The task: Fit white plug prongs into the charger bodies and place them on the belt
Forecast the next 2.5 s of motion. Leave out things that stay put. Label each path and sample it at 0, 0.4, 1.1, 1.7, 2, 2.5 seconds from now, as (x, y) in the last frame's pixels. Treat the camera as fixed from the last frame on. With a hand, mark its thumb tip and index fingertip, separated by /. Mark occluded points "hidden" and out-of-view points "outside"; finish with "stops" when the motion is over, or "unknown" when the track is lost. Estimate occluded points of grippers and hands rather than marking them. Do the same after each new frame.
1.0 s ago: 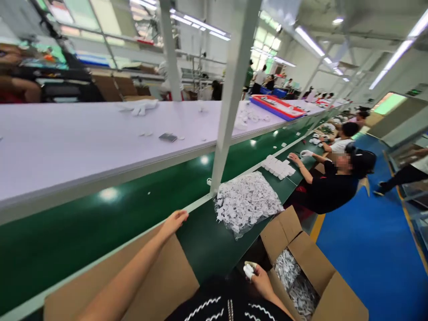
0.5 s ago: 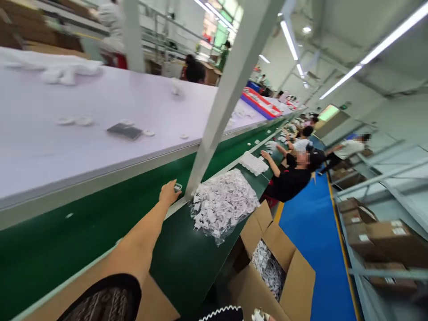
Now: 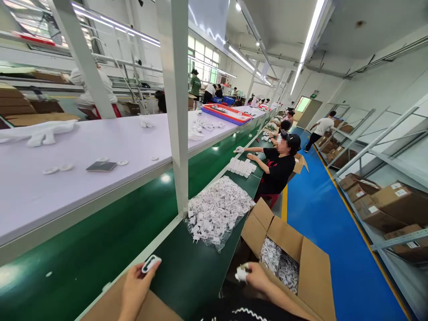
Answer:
white charger body: (151, 264) (173, 314) outside outside outside outside
white plug prong piece: (241, 274) (202, 269) outside (207, 292) (208, 292) (204, 305)
left hand: (156, 261)/(148, 264) (185, 297)/(174, 287) outside outside/(190, 299) outside/(194, 302) outside/(200, 303)
right hand: (233, 279)/(241, 279) (203, 272)/(199, 261) (217, 311)/outside (213, 289)/(207, 275) (210, 295)/(204, 273) (206, 304)/(196, 302)

